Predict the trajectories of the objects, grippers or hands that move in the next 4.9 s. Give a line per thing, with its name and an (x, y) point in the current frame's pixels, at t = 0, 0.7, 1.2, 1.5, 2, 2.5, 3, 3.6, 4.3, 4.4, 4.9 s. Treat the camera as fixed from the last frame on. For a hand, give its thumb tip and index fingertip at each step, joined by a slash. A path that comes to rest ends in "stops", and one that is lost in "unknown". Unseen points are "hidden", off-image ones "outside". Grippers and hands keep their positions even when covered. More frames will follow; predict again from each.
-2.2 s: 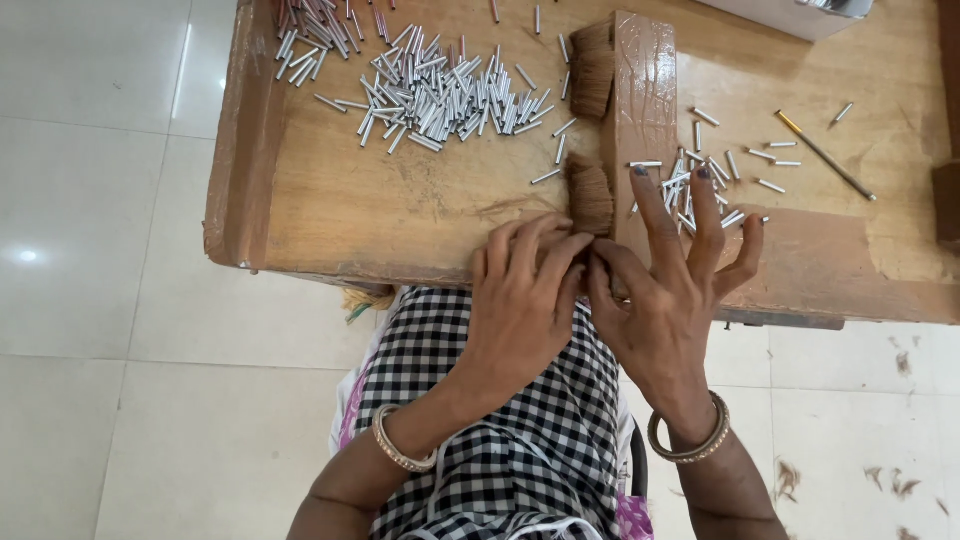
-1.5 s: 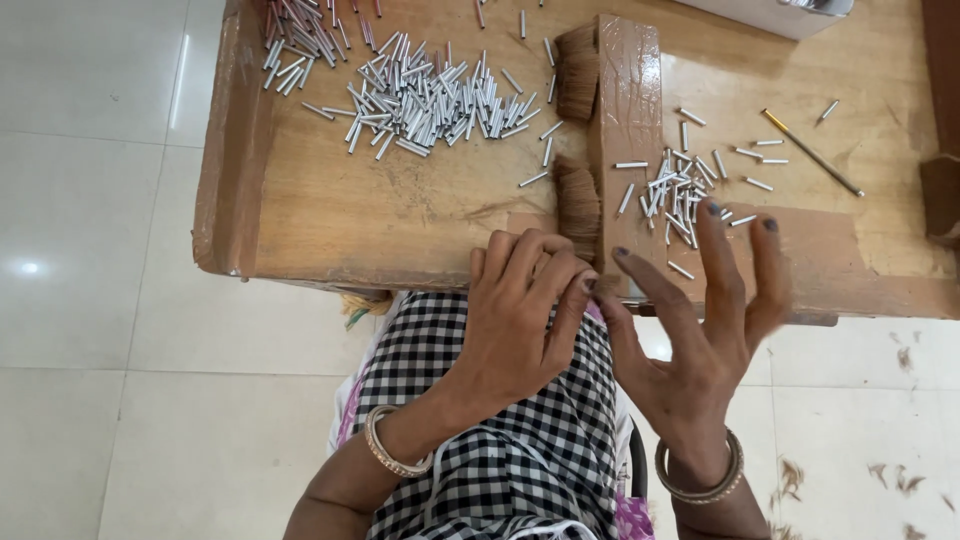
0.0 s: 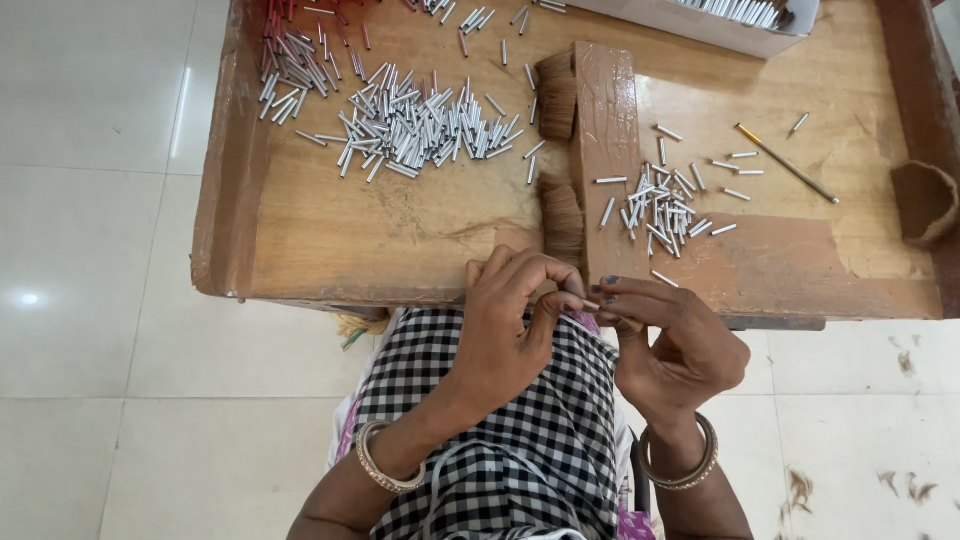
small silver metal tube: (588, 305) (560, 294) (547, 296) (540, 297) (526, 304) (533, 311) (526, 307) (524, 278) (548, 311) (554, 313) (571, 332)
tuft of brown bristles: (622, 318) (573, 298) (566, 297) (561, 297) (562, 301) (561, 312) (556, 308) (548, 278) hidden hidden hidden
left hand: (569, 295)/(571, 293) (546, 285)/(546, 284) (535, 301)/(542, 292) (521, 297)/(530, 283) (546, 311)/(539, 300) (556, 321)/(546, 309) (544, 315)/(538, 304) (506, 289)/(530, 266) (524, 307)/(517, 309) (529, 308)/(522, 313) (543, 327)/(541, 323)
right hand: (620, 296)/(617, 294) (592, 298)/(581, 285) (558, 300)/(563, 298) (586, 291)/(588, 276) (599, 296)/(587, 279) (603, 305)/(577, 302) (588, 297)/(577, 286) (580, 293)/(582, 281) (583, 304)/(573, 295) (589, 308)/(578, 304) (604, 332)/(591, 331)

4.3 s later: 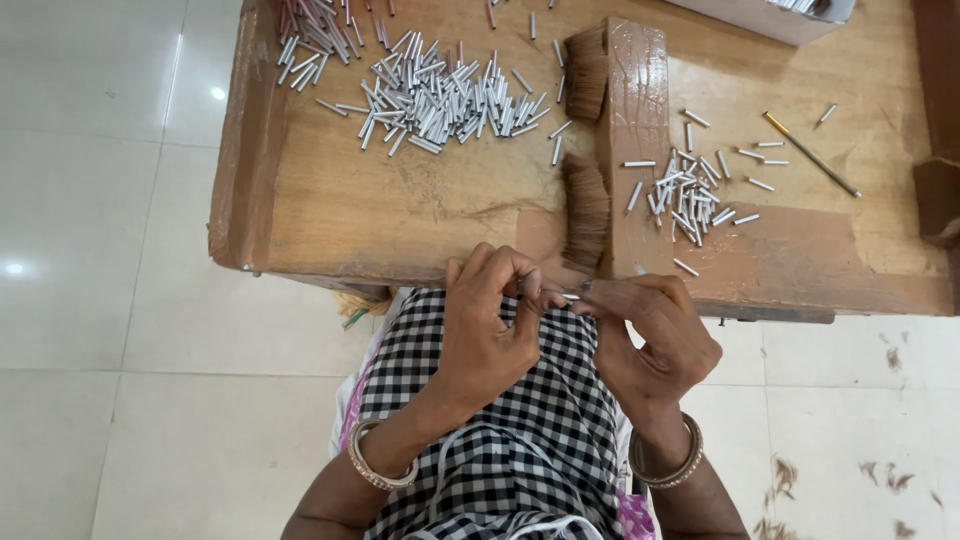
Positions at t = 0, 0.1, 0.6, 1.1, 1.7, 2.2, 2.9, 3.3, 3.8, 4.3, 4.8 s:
small silver metal tube: (569, 297) (575, 299) (589, 319) hidden hidden (682, 249) stops
small silver metal tube: (559, 129) (559, 129) (559, 129) (559, 129) (559, 129) (559, 129) (559, 129) (575, 197) (599, 301) (589, 293) (577, 289)
tuft of brown bristles: hidden hidden hidden hidden (586, 261) (617, 285) (604, 299) (652, 313) (632, 316) (604, 300) (594, 292)
left hand: (540, 291)/(534, 294) (545, 293)/(539, 298) (557, 313)/(556, 308) (571, 320)/(534, 245) (574, 268)/(576, 248) (597, 284)/(593, 276) (597, 303)/(593, 295) (540, 167)/(521, 149) (579, 291)/(587, 281) (567, 281)/(568, 270) (557, 276)/(555, 265)
right hand: (602, 291)/(594, 281) (608, 295)/(598, 291) (621, 320)/(608, 319) (598, 268)/(602, 255) (599, 267)/(609, 255) (620, 287)/(641, 270) (634, 287)/(621, 286) (662, 289)/(659, 289) (618, 302)/(629, 297) (634, 286)/(619, 286) (608, 287)/(592, 275)

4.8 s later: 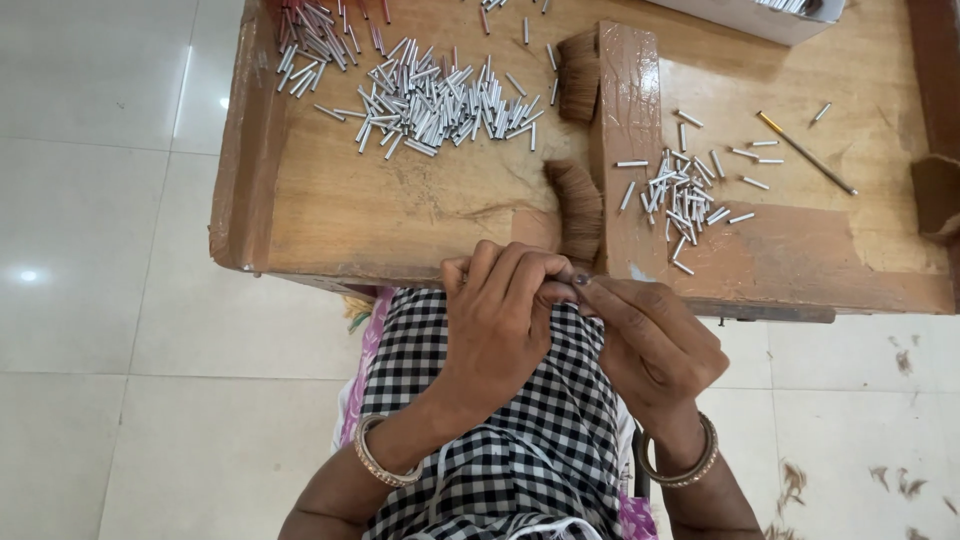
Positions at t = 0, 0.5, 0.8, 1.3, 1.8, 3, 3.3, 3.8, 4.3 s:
small silver metal tube: (578, 292) (566, 288) (574, 297) (584, 315) (588, 323) (643, 236) stops
left hand: (559, 279)/(556, 268) (545, 294)/(549, 283) (554, 292)/(559, 281) (552, 306)/(570, 301) (555, 315)/(572, 319) (572, 273)/(573, 252) (609, 292)/(598, 273) (580, 294)/(590, 289) (426, 165)/(423, 151)
right hand: (609, 289)/(593, 277) (576, 306)/(581, 303) (588, 285)/(596, 289) (612, 314)/(601, 304) (612, 319)/(602, 324) (613, 292)/(628, 283) (611, 294)/(638, 289) (633, 276)/(621, 281) (622, 279)/(607, 272)

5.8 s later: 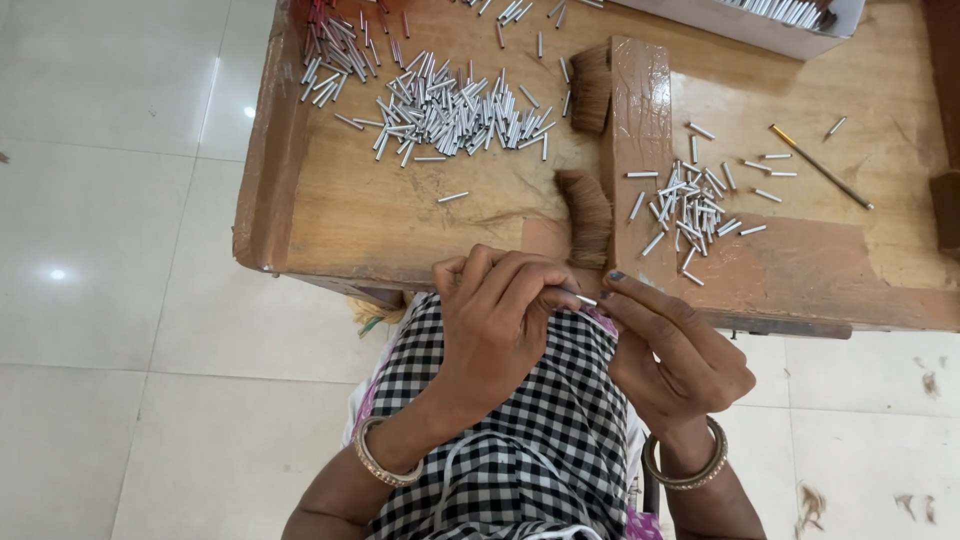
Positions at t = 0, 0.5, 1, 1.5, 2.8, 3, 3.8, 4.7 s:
small silver metal tube: (585, 300) (582, 294) (581, 301) (592, 323) (660, 233) stops
small silver metal tube: (451, 197) (451, 197) (451, 197) (451, 197) (451, 197) (451, 197) (451, 197) (585, 292)
tuft of brown bristles: hidden hidden hidden hidden (614, 296) (622, 294) (592, 292) (600, 298)
left hand: (563, 286)/(563, 281) (557, 281)/(558, 270) (565, 295)/(565, 281) (566, 315)/(575, 312) (593, 282)/(608, 250) (604, 296)/(600, 283) (574, 296)/(576, 288) (572, 283)/(563, 279)
right hand: (630, 295)/(618, 291) (608, 297)/(598, 278) (618, 293)/(605, 290) (631, 311)/(618, 312) (627, 308)/(640, 302) (622, 299)/(645, 275) (635, 292)/(620, 284) (623, 289)/(612, 287)

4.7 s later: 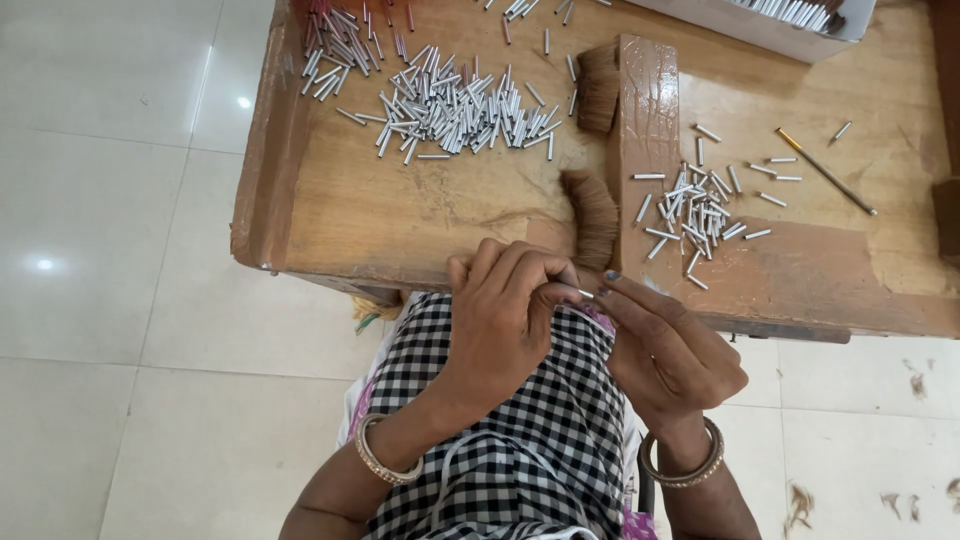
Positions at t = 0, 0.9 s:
right hand: (623, 291)/(612, 290) (607, 292)/(592, 270)

